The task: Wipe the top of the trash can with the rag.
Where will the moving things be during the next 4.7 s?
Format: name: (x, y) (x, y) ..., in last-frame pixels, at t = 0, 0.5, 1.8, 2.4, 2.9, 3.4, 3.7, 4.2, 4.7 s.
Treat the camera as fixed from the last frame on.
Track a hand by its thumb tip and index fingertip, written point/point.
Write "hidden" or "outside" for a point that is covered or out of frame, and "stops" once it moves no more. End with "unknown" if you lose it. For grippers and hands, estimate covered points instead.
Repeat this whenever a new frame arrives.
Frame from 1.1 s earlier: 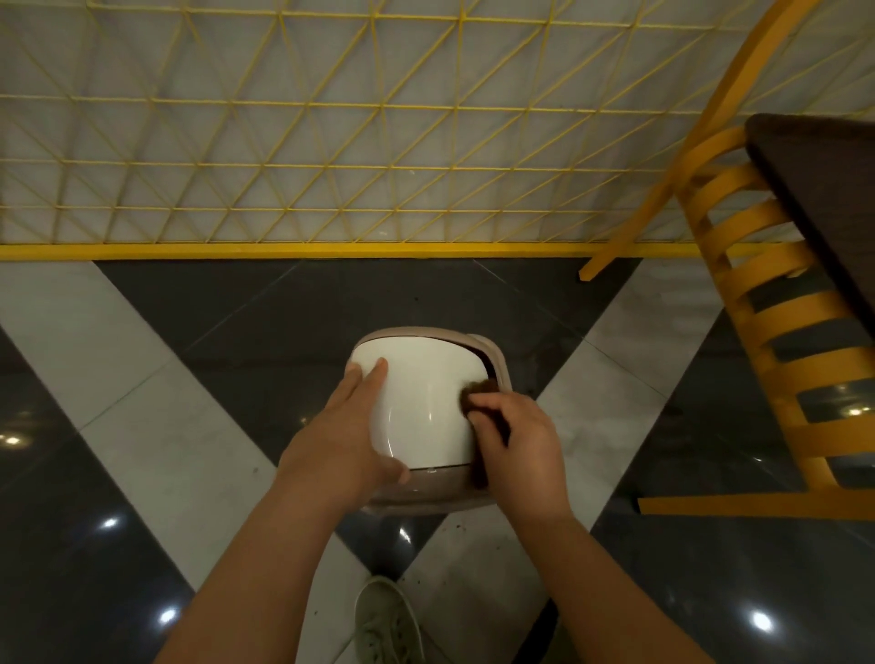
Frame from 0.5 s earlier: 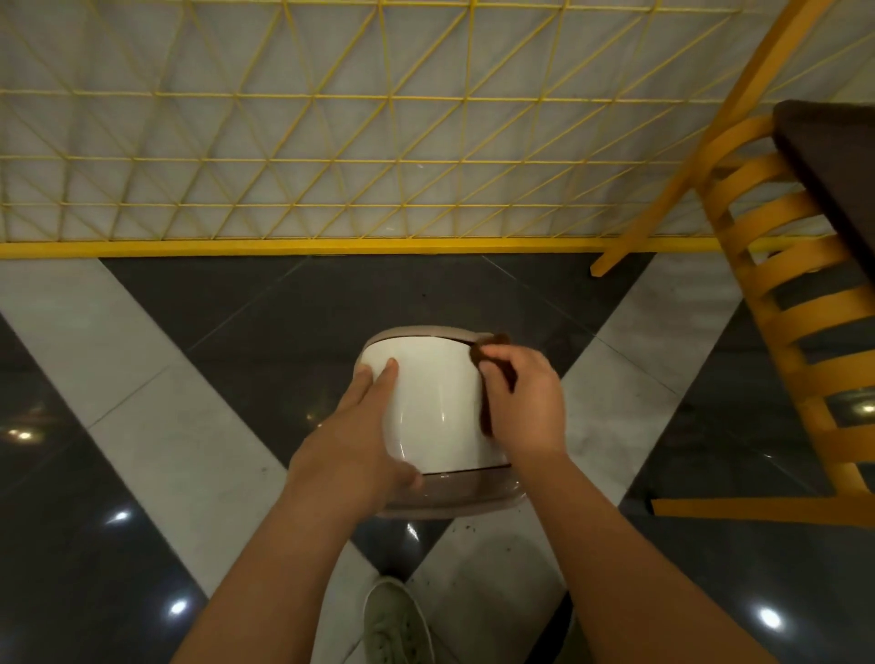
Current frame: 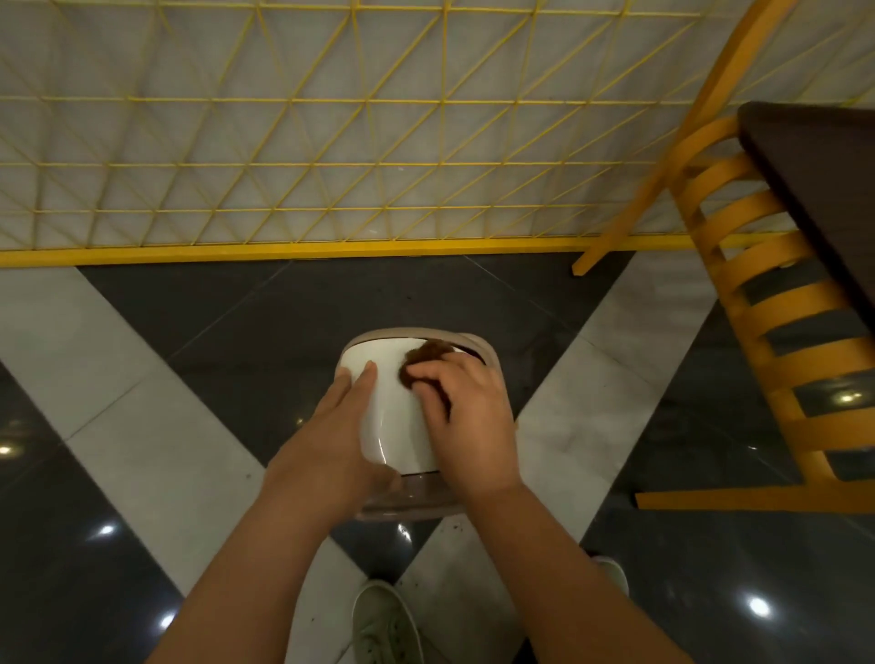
dark brown rag: (425, 361) (491, 489) (357, 362) (500, 393) (517, 498) (422, 544) (389, 551) (586, 520) (552, 450)
small beige trash can with white swing lid: (410, 418) (428, 420) (416, 458) (432, 450) (432, 450) (429, 451) (435, 449) (436, 445) (464, 408)
left hand: (404, 462)/(369, 351) (387, 464)/(348, 344) (390, 456)/(360, 373) (399, 452)/(366, 359) (398, 455)/(362, 364) (396, 454)/(361, 364) (398, 453)/(361, 362) (399, 449)/(365, 358) (428, 409)/(396, 324)
right hand: (416, 384)/(406, 364) (487, 463)/(478, 448) (359, 390)/(350, 373) (494, 409)/(489, 382) (500, 517)/(502, 489) (403, 572)/(404, 550) (370, 586)/(364, 571) (585, 502)/(588, 480) (552, 432)/(556, 414)

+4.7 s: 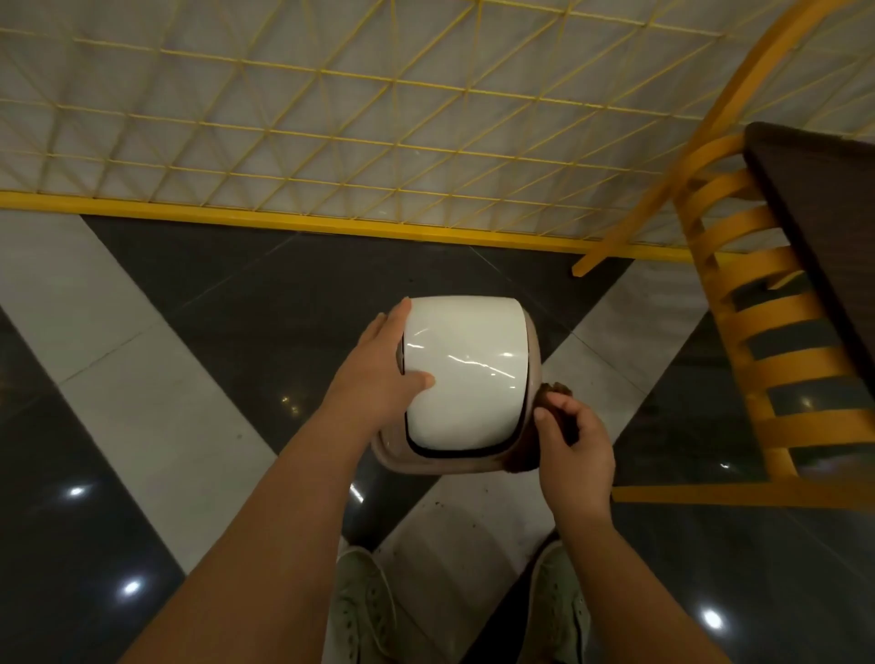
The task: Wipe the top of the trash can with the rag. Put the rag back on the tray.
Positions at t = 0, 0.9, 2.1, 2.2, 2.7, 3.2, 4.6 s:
dark brown rag: (541, 426) (537, 382) (523, 359) (547, 353) (540, 326) outside outside
small beige trash can with white swing lid: (461, 381) (452, 360) stops
left hand: (429, 375)/(405, 293) (521, 337)/(487, 323) (494, 317)/(472, 287) (533, 329)/(512, 325) (500, 267)/(480, 260) (836, 259)/(869, 213) outside/(871, 206)
right hand: (543, 408)/(548, 393) (552, 377)/(567, 332) (576, 335)/(557, 332) (587, 319)/(567, 307) (583, 310)/(602, 307) outside outside

